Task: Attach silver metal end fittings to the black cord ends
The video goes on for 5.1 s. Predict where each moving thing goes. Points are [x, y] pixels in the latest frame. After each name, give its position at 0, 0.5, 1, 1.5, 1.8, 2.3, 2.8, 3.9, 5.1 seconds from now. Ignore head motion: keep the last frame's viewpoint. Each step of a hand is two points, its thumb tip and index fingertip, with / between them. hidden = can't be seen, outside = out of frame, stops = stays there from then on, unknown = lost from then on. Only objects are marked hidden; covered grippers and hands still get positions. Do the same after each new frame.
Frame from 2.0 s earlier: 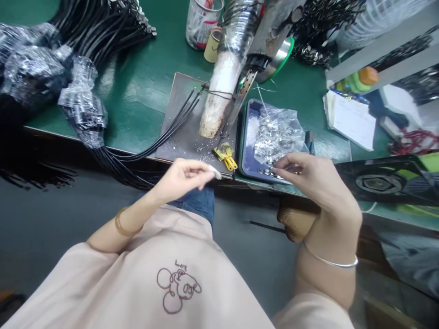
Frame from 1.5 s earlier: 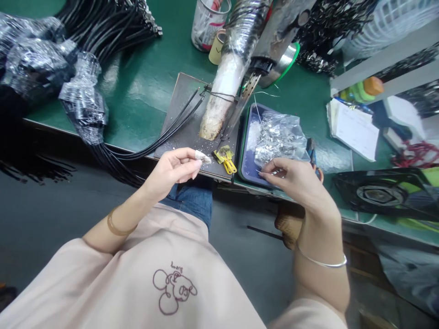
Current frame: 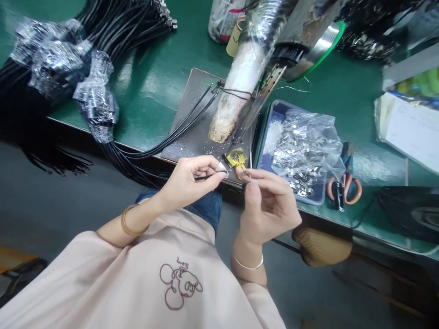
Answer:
thin solder wire: [241, 160] [239, 155] [235, 156] [235, 155] [235, 159] [236, 166] [236, 172] hidden hidden
black cord: [203, 176] [205, 181] [201, 180] [199, 182] [199, 181] [198, 186] [200, 174] [205, 160] [205, 157]
silver metal end fitting: [246, 176] [229, 178] [228, 175] [226, 179] [223, 179] [221, 186] [223, 174] [227, 160] [226, 159]
left hand: [226, 176]/[221, 180] [225, 179]/[225, 183] [227, 176]/[214, 192] [231, 183]/[214, 197] [231, 184]/[206, 199] [228, 197]/[214, 205] [225, 179]/[218, 179] [225, 160]/[223, 165] [230, 158]/[225, 164]
right hand: [246, 180]/[245, 180] [231, 178]/[228, 178] [230, 177]/[227, 176] [227, 180]/[225, 177] [225, 180]/[222, 178] [222, 187]/[220, 189] [236, 183]/[238, 184] [229, 166]/[229, 171] [228, 163]/[228, 169]

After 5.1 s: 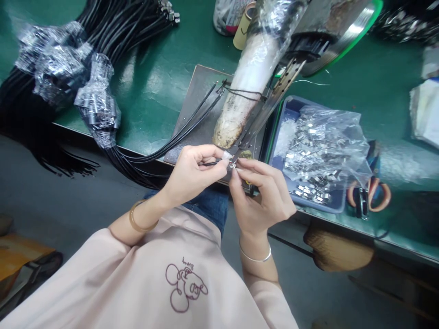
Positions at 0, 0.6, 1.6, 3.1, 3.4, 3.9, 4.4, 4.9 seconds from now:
thin solder wire: hidden hidden hidden hidden [294, 124] [274, 165] hidden hidden
black cord: [209, 163] [210, 162] [210, 165] [203, 193] [206, 218] hidden hidden hidden
black cord: hidden hidden hidden hidden hidden [205, 181] [213, 182] [215, 185]
silver metal end fitting: [233, 165] [231, 165] [232, 165] [229, 205] [227, 249] hidden hidden hidden
silver metal end fitting: hidden hidden hidden hidden hidden [265, 185] [241, 176] [238, 181]
left hand: [237, 165]/[231, 170] [231, 169]/[230, 172] [228, 167]/[227, 173] [220, 209]/[224, 211] [224, 249]/[220, 251] [229, 184]/[220, 188] [229, 183]/[219, 191] [227, 184]/[220, 194]
right hand: [234, 169]/[234, 176] [235, 171]/[234, 176] [235, 171]/[235, 177] [275, 194]/[269, 198] [270, 168]/[276, 174] [268, 184]/[277, 188] [244, 181]/[248, 179] [239, 181]/[241, 176]

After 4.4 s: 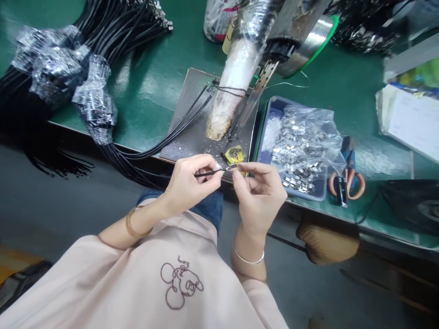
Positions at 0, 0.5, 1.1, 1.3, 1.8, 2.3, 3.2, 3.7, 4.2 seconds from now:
thin solder wire: hidden hidden [251, 156] [253, 150] hidden hidden [303, 133] hidden hidden
black cord: [206, 174] [209, 176] [200, 171] [199, 167] [202, 159] [201, 161] hidden hidden hidden
small bunch of black cords: [188, 119] [188, 119] [188, 119] [188, 119] [188, 119] [188, 119] [178, 97] [187, 173] [196, 164]
silver metal end fitting: [233, 167] [229, 171] [227, 162] [224, 164] [223, 157] [222, 162] [176, 25] hidden hidden
left hand: [221, 173]/[213, 182] [220, 175]/[213, 184] [220, 171]/[223, 172] [222, 168]/[220, 171] [221, 158]/[218, 165] [220, 162]/[218, 168] [181, 122]/[180, 124] [215, 167]/[203, 173] [217, 170]/[210, 168]
right hand: [235, 171]/[239, 170] [230, 172]/[233, 167] [256, 169]/[257, 165] [245, 169]/[247, 172] [227, 162]/[226, 166] [224, 168]/[225, 174] [318, 182]/[331, 181] unknown

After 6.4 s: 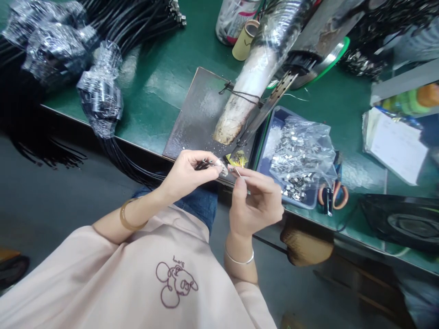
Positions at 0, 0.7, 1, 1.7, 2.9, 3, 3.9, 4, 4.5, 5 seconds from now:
small bunch of black cords: [202, 165] [206, 161] stops
silver metal end fitting: [224, 172] [228, 167] [230, 163] stops
left hand: [223, 171]/[222, 176] [226, 165]/[222, 175] [227, 160]/[223, 169] [227, 162]/[226, 167] [228, 158]/[226, 167] [228, 159]/[225, 167] [228, 161]/[223, 170] [228, 161]/[225, 168] [226, 161]/[226, 167] [228, 161]/[223, 170]
right hand: [234, 179]/[237, 178] [231, 173]/[232, 177] [233, 170]/[232, 173] [232, 169]/[232, 174] stops

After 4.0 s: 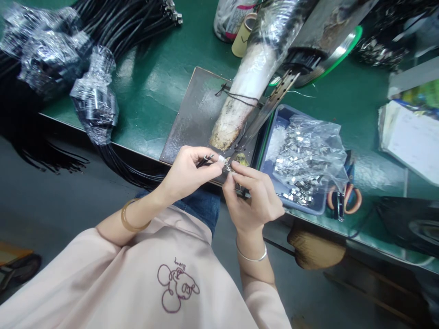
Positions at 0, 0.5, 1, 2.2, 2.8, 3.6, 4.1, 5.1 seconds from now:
small bunch of black cords: [204, 162] [204, 162] [203, 164] [204, 162] [205, 164] [204, 164] [205, 178] [108, 201]
silver metal end fitting: [228, 168] [227, 168] [226, 169] [227, 168] [228, 167] [228, 167] [226, 182] [136, 224]
left hand: [225, 167]/[223, 175] [223, 167]/[224, 173] [225, 167]/[220, 177] [224, 168]/[226, 174] [226, 167]/[227, 174] [224, 167]/[225, 174] [223, 186]/[225, 193] [127, 223]/[127, 225]
right hand: [230, 171]/[228, 180] [230, 172]/[229, 182] [229, 172]/[229, 179] [229, 173]/[229, 184] [229, 173]/[229, 179] [228, 173]/[228, 176] [262, 186]/[259, 181] [232, 177]/[241, 197]

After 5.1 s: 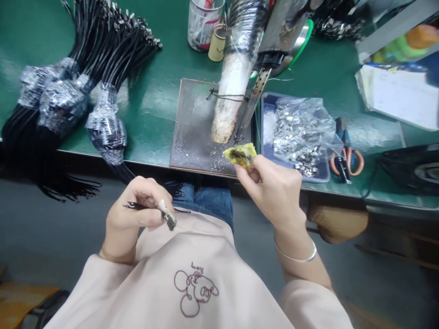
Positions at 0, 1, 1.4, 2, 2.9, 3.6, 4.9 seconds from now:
small bunch of black cords: [143, 207] [211, 161] [211, 158] [210, 157] [210, 156] [211, 158] [211, 169]
silver metal end fitting: [170, 221] [232, 159] [234, 156] [233, 155] [232, 156] [233, 157] [233, 163]
left hand: [164, 220]/[161, 225] [230, 158]/[231, 165] [231, 154]/[229, 166] [229, 157]/[229, 165] [229, 155]/[229, 163] [228, 159]/[231, 163] [232, 165]/[229, 171]
right hand: [240, 165]/[252, 181] [236, 164]/[237, 171] [237, 163]/[238, 169] [238, 162]/[240, 170] [238, 162]/[240, 170] [238, 164]/[239, 170] [239, 165]/[242, 166]

